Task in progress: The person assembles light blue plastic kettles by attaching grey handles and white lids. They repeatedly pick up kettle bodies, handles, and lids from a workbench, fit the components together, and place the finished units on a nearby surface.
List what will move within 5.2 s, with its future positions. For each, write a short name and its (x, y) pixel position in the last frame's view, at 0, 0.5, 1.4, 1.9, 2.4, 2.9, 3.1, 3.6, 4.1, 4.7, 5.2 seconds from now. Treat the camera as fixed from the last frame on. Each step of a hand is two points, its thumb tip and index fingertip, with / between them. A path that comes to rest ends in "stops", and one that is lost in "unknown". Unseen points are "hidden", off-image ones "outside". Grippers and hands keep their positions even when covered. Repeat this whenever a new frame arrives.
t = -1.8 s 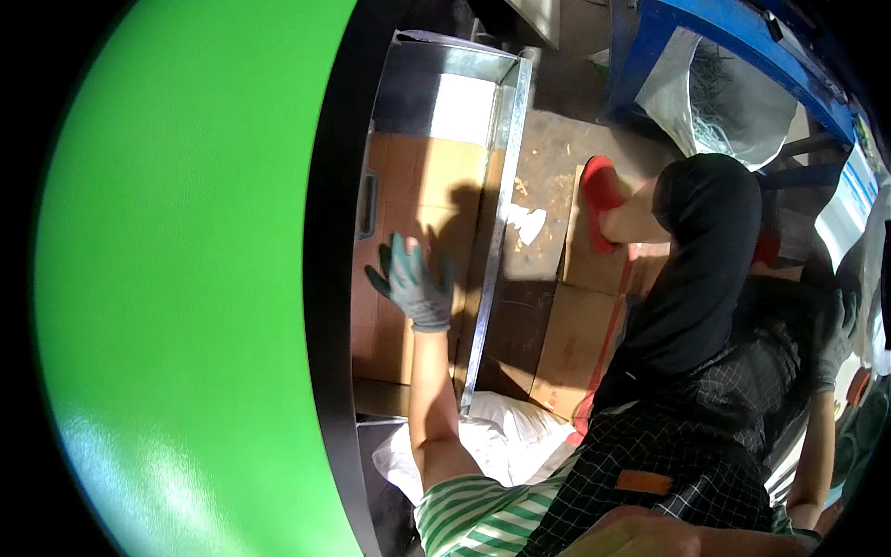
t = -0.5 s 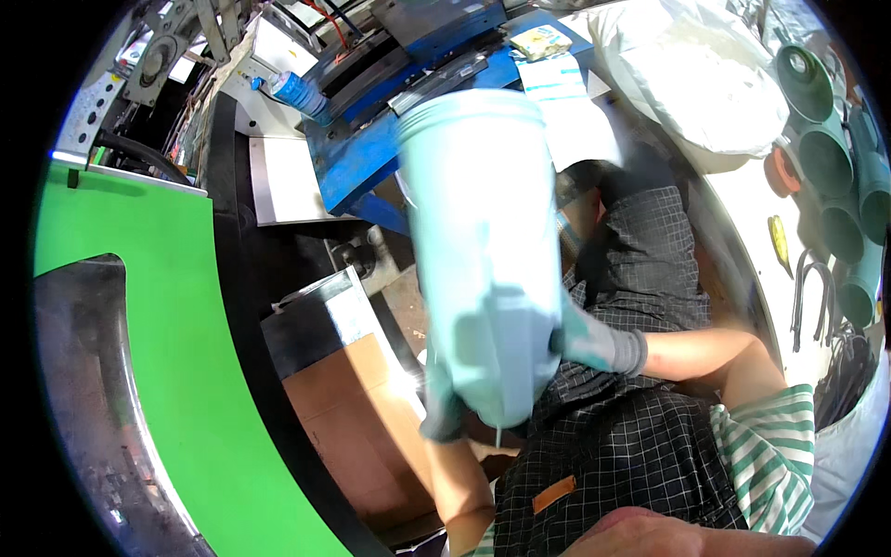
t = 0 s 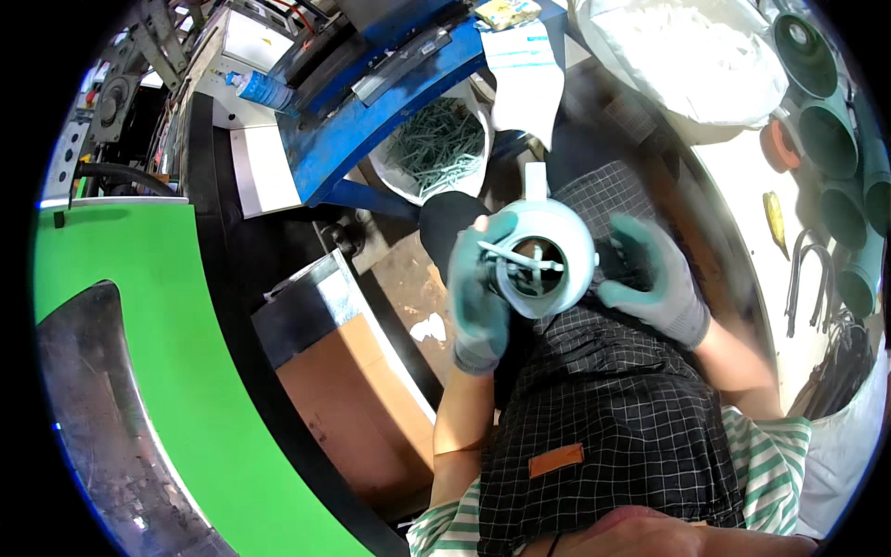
light blue kettle body: (540, 255) (507, 240) (520, 254) (480, 205) (550, 250) (553, 243) (554, 236) (531, 231) (528, 233) (542, 224) (543, 248)
white plastic ring: hidden hidden hidden hidden hidden (689, 69) (558, 189) (527, 240) (525, 228) (536, 240) (546, 252)
left hand: (471, 247)/(497, 210) (526, 288)/(515, 275) (555, 303)/(539, 250) (525, 245)/(457, 176) (577, 286)/(522, 217) (574, 272)/(521, 218) (579, 252)/(538, 214) (544, 270)/(531, 242) (560, 285)/(511, 216) (523, 271)/(529, 237) (529, 206)/(532, 178)
right hand: (603, 293)/(617, 222) (501, 288)/(500, 215) (534, 280)/(502, 209) (513, 256)/(468, 174) (709, 62)/(698, 43) (672, 58)/(670, 50) (590, 221)/(577, 181) (569, 268)/(550, 232) (561, 281)/(548, 259) (543, 290)/(533, 272) (560, 98)/(572, 73)

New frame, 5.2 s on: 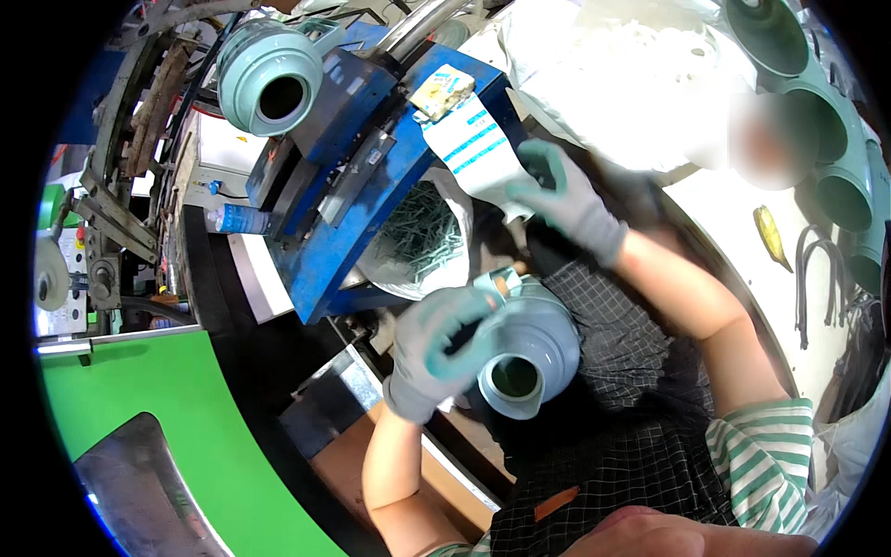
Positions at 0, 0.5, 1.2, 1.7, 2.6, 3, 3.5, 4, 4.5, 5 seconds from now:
light blue kettle body: (529, 345) (529, 345) (557, 346) (530, 341) (557, 332) (619, 106) (233, 167) (219, 97) (218, 231) (218, 231)
light blue kettle body: (270, 78) (270, 78) (270, 78) (270, 78) (270, 78) (262, 85) (510, 411) (534, 395) (547, 382) (565, 377)
grey U-shaped handle: hidden hidden hidden hidden hidden hidden hidden hidden (836, 286) (827, 270)
white plastic ring: (514, 377) (514, 377) (620, 382) hidden hidden hidden hidden hidden hidden hidden
blue and white sticker: hidden (472, 126) (465, 239) (458, 347) hidden hidden hidden hidden hidden hidden
left hand: (492, 334)/(488, 310) (472, 140)/(461, 126) (544, 334)/(535, 328) (454, 362)/(451, 358) (464, 301)/(427, 282) (362, 127)/(311, 113) (537, 415)/(517, 424) (563, 425)/(552, 420) (543, 410)/(513, 416) (550, 409)/(529, 403)
right hand: (510, 192)/(520, 151) (480, 137)/(474, 126) (646, 336)/(617, 320) (635, 410)/(648, 301) (667, 396)/(661, 270) (753, 232)/(731, 167) (347, 139)/(380, 63) (256, 89)/(267, 84) (795, 231)/(810, 231) (806, 274)/(813, 271)

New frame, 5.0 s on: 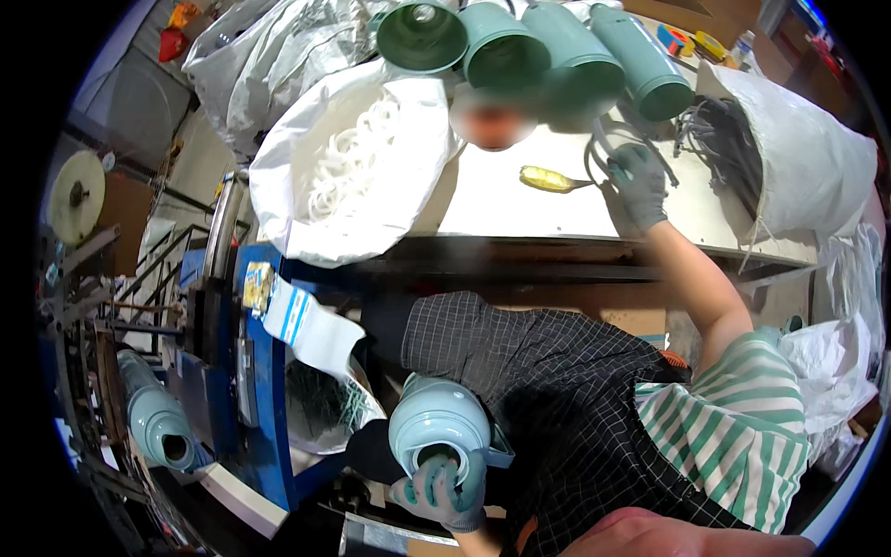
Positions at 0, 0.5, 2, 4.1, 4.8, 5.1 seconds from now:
light blue kettle body: (440, 429) (420, 462) (444, 467) hidden hidden hidden
light blue kettle body: hidden hidden hidden outside (445, 547) (451, 542)
grey U-shaped handle: (622, 143) (355, 475) (330, 481) hidden hidden hidden
left hand: (477, 455)/(449, 464) (343, 484)/(312, 471) (341, 457)/(361, 448) (384, 497)/(363, 490) outside outside
right hand: (613, 166)/(615, 157) (424, 447)/(372, 433) (474, 454)/(439, 449) (536, 90)/(536, 80) (497, 195)/(485, 172) (468, 288)/(452, 271)

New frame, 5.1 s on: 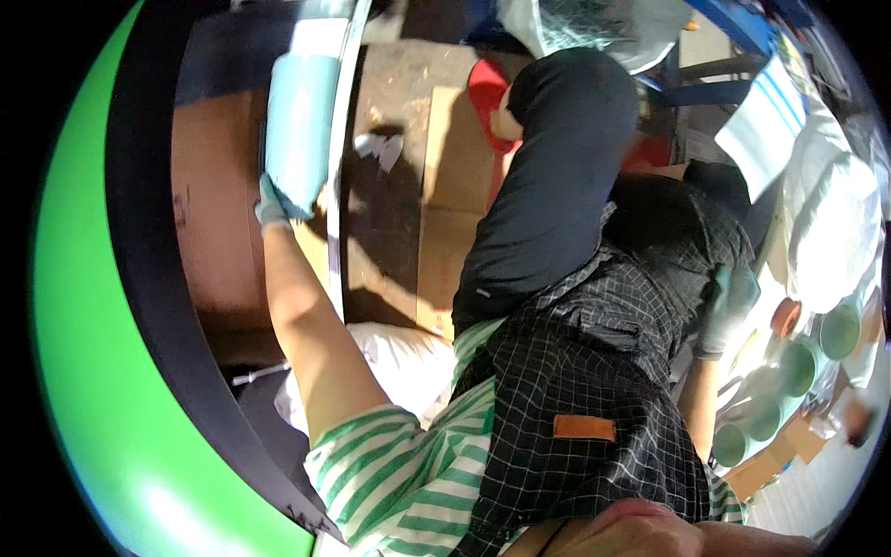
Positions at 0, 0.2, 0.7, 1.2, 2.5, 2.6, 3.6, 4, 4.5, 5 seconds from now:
light blue kettle body: (299, 132) (300, 128) (307, 114) (584, 141) (725, 259) (725, 262) (776, 153) (732, 271) (727, 278) (728, 257)
white plastic ring: hidden hidden hidden hidden hidden hidden hidden hidden (817, 207) (725, 269)
left hand: (262, 171)/(276, 181) (259, 166)/(270, 172) (278, 134)/(269, 148) (537, 186)/(460, 120) (683, 326)/(697, 292) (683, 326)/(697, 293) (716, 224)/(808, 167) (689, 310)/(754, 257) (699, 303)/(761, 254) (712, 284)/(733, 262)
right hand: (727, 274)/(743, 268) (771, 279)/(774, 275) (788, 272)/(807, 272) (724, 230)/(718, 176) (683, 290)/(724, 230) (684, 294)/(725, 233) (717, 191)/(788, 146) (813, 230)/(816, 218) (817, 215)/(820, 208) (778, 273)/(767, 230)

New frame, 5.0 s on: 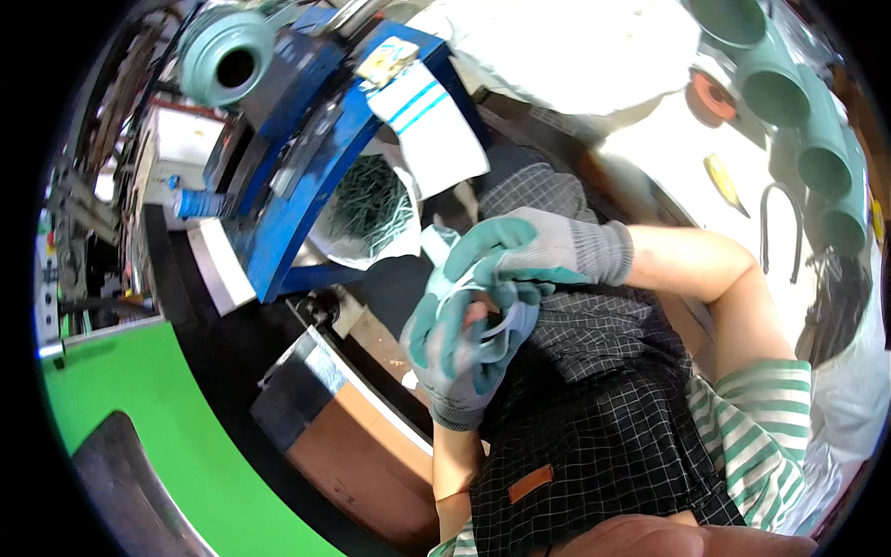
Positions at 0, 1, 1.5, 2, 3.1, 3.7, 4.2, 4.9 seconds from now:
light blue kettle body: (480, 299) (464, 297) (468, 289) (476, 296) (518, 295) (487, 300) (492, 300) (497, 282)
white plastic ring: (487, 309) (462, 298) (474, 316) (472, 320) (581, 325) hidden hidden hidden
blue and white sticker: hidden hidden hidden hidden (478, 267) (434, 307) (453, 293) (458, 235)
left hand: (504, 320)/(472, 310) (486, 331)/(442, 296) (452, 319)/(449, 298) (403, 194)/(379, 181) (466, 282)/(463, 279) (420, 321)/(418, 316) (433, 330)/(419, 330) (391, 251)/(368, 237)
right hand: (480, 273)/(453, 259) (501, 330)/(487, 319) (500, 339)/(494, 327) (439, 106)/(453, 89) (600, 270)/(573, 273) (617, 374)/(603, 248) (613, 371)/(605, 251) (618, 342)/(628, 243)

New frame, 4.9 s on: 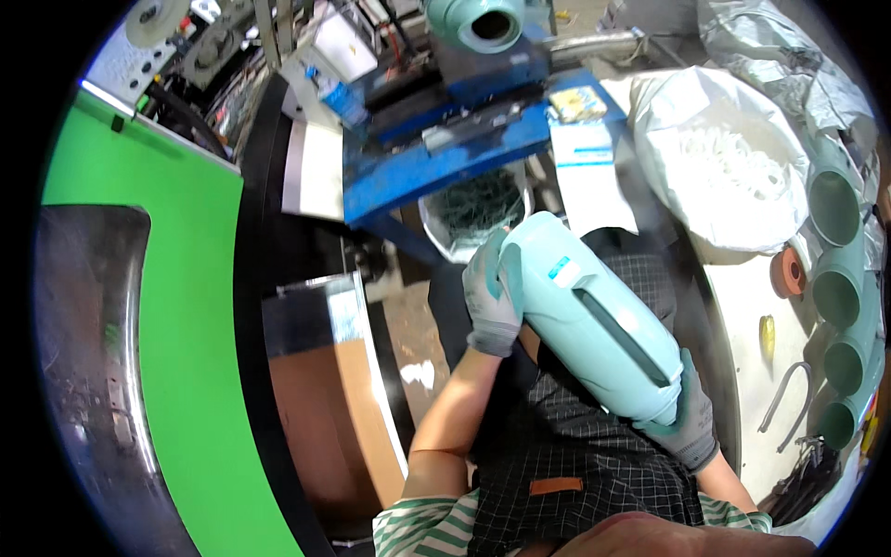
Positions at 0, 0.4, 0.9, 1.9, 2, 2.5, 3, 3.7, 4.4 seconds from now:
light blue kettle body: (476, 19) (457, 1) (490, 296) (564, 350) (570, 352) (585, 342) (562, 348) (571, 380) (546, 384)
light blue kettle body: (592, 320) (707, 170) (565, 39) (506, 2) stops
grey U-shaped handle: (788, 398) (788, 398) (788, 398) (788, 398) (805, 404) (723, 242) (425, 197) (583, 239) (530, 254)
left hand: (512, 249)/(499, 226) (525, 77)/(487, 38) (524, 363)/(511, 352) (548, 397)/(523, 384) (555, 396)/(532, 385) (509, 319)/(474, 246) (421, 280)/(429, 295) (531, 345)/(549, 346) (458, 328)/(472, 320)
right hand: (636, 422)/(686, 347) (769, 310)/(755, 268) (665, 89)/(646, 75) (767, 302)/(779, 300) (793, 351)/(803, 358) (725, 320)/(736, 304) (547, 421)/(539, 363) (597, 438)/(596, 390) (601, 289)/(579, 238)

